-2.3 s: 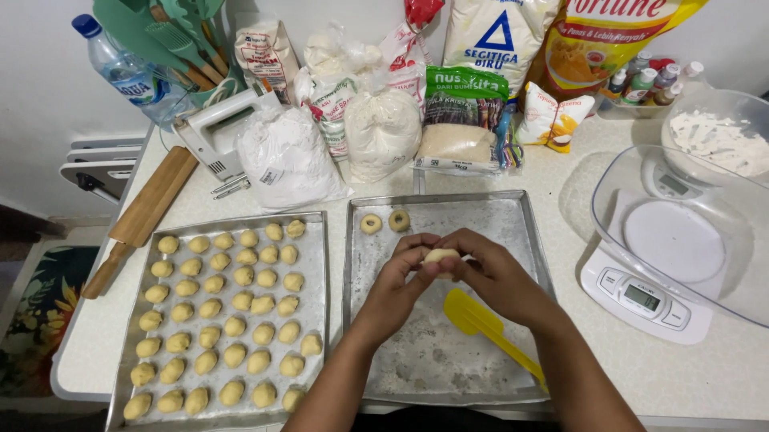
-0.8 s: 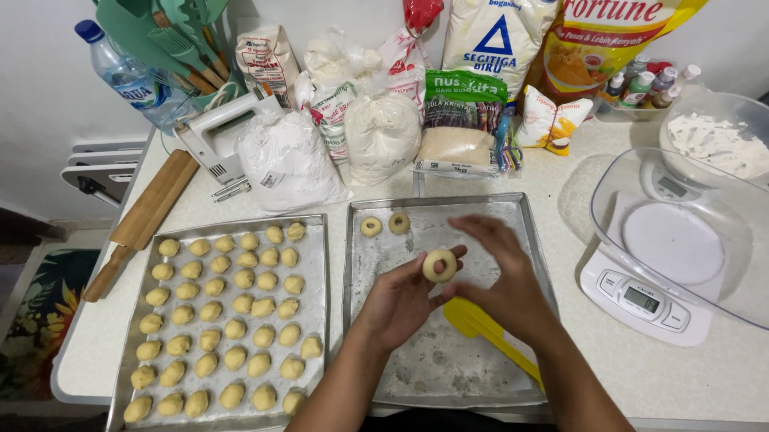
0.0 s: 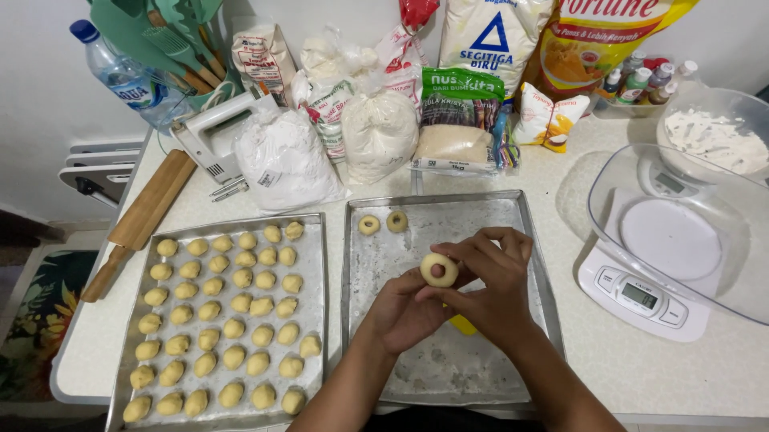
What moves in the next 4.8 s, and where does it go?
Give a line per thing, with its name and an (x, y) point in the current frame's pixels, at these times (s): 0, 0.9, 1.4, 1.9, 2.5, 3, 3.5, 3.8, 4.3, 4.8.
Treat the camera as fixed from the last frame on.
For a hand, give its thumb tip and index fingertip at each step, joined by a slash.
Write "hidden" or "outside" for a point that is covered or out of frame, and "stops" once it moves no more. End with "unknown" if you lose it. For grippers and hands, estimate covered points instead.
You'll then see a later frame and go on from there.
dough ring: (439, 270) (440, 260) (440, 255) (439, 258) (438, 258) (442, 268) (440, 266) (433, 253) (439, 258) (434, 267)
left hand: (439, 259)/(456, 266) (446, 271)/(446, 262) (440, 262)/(446, 260) (444, 262)/(446, 268) (435, 260)/(444, 271) (424, 250)/(453, 267) (429, 252)/(450, 268) (425, 253)/(434, 267) (418, 243)/(444, 264) (422, 245)/(446, 269)
right hand: (417, 288)/(433, 247) (436, 261)/(429, 244) (444, 253)/(438, 245) (446, 253)/(435, 255) (446, 262)/(433, 274) (457, 235)/(429, 260) (451, 232)/(427, 260) (433, 266)/(435, 252) (443, 257)/(443, 244) (445, 254)/(434, 247)

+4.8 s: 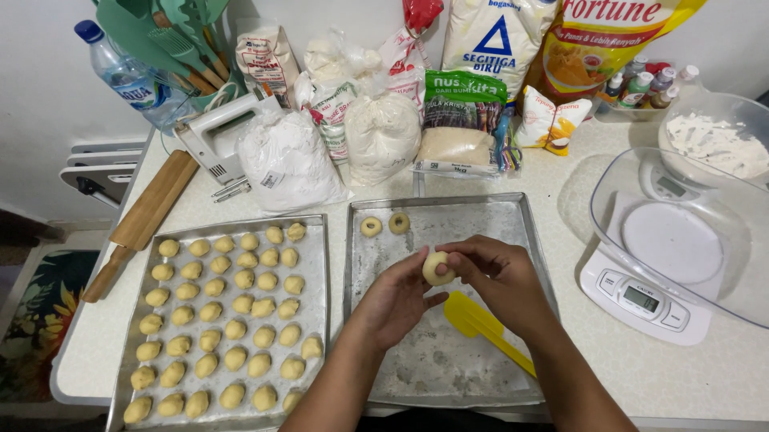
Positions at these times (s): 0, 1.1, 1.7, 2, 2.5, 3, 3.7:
dough ring: (437, 268) (439, 259) (437, 262) (435, 260) (430, 256) (428, 261) (425, 219)
left hand: (426, 245)/(450, 269) (424, 250)/(442, 258) (424, 246)/(447, 261) (421, 248)/(439, 253) (426, 250)/(430, 254) (415, 251)/(430, 258) (373, 279)/(378, 267)
right hand: (449, 255)/(438, 247) (445, 256)/(435, 242) (445, 256)/(435, 249) (446, 255)/(436, 246) (439, 251)/(433, 246) (429, 262)/(427, 264) (435, 211)/(431, 211)

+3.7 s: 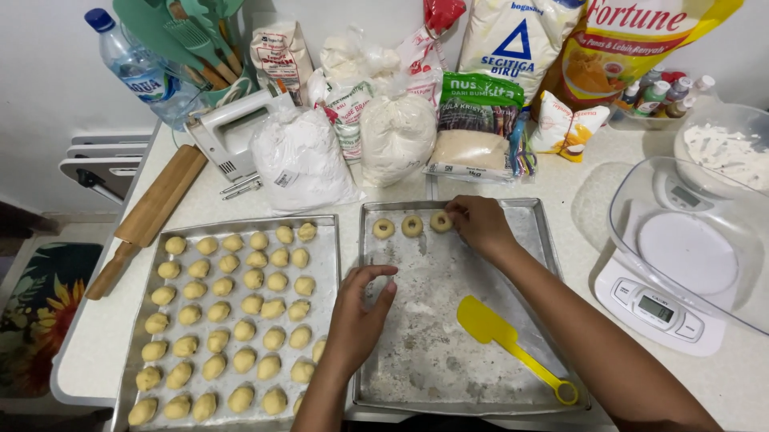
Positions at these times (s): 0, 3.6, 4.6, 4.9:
left hand: (393, 283)/(398, 271) outside (306, 317)/(297, 302) (310, 305)/(301, 294)
right hand: (450, 214)/(446, 214) (523, 297)/(514, 284) (513, 319)/(504, 307) (513, 311)/(504, 299)

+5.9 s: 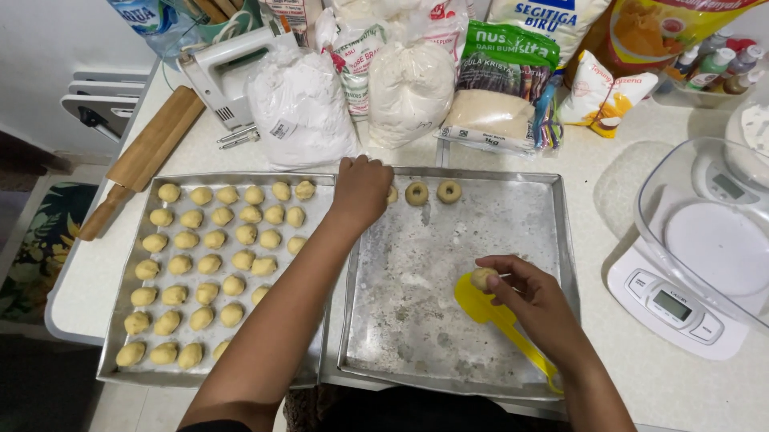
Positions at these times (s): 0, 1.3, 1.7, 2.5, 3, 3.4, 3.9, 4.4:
small dough ball: (484, 280) (493, 283) (491, 280) (504, 232) (471, 216) (467, 229) stops
left hand: (370, 190)/(380, 192) (419, 202)/(409, 186) (456, 207)/(455, 184) (454, 215)/(456, 201) (464, 216)/(456, 193) (478, 236)/(468, 220) (473, 229)/(464, 223) (462, 229)/(452, 232)
right hand: (488, 278)/(475, 266) (500, 284)/(488, 270) (498, 281)/(486, 266) (495, 238)/(493, 220) (460, 233)/(457, 194) (474, 224)/(468, 218) (483, 217)/(471, 213) (463, 234)/(458, 217)

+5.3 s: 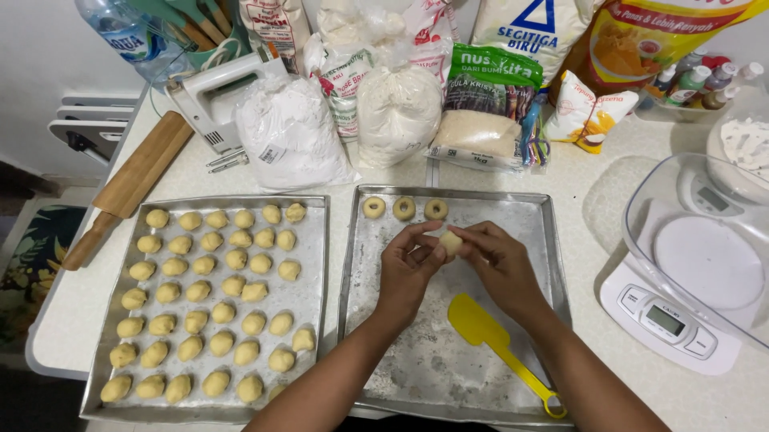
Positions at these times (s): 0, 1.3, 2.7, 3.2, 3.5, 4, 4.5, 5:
left hand: (446, 248)/(441, 225) (456, 257)/(453, 242) (448, 247)/(450, 241) (447, 241)/(444, 230) (447, 241)/(448, 235) (450, 247)/(444, 228) (458, 251)/(445, 231) (456, 253)/(453, 245)
right hand: (455, 251)/(451, 228) (462, 250)/(463, 243) (447, 265)/(453, 237) (448, 265)/(450, 232) (454, 258)/(458, 229) (457, 255)/(464, 218) stops

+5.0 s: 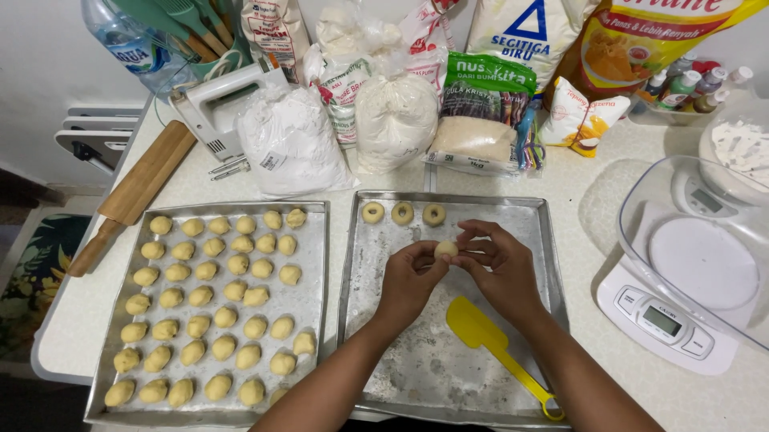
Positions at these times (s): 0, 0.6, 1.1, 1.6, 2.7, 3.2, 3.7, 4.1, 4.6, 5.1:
left hand: (452, 255)/(449, 247) (435, 248)/(450, 245) (438, 246)/(449, 243) (449, 245)/(459, 246) (459, 249)/(467, 244) (460, 249)/(463, 244) (458, 252)/(447, 231) (451, 255)/(446, 254) (456, 252)/(447, 244) (448, 249)/(442, 250)
right hand: (455, 261)/(458, 225) (458, 249)/(469, 213) (455, 250)/(459, 224) (440, 253)/(440, 236) (460, 242)/(451, 242) (461, 243)/(453, 233) (451, 257)/(451, 232) (453, 256)/(453, 244) (460, 244)/(463, 229) (453, 255)/(454, 236)

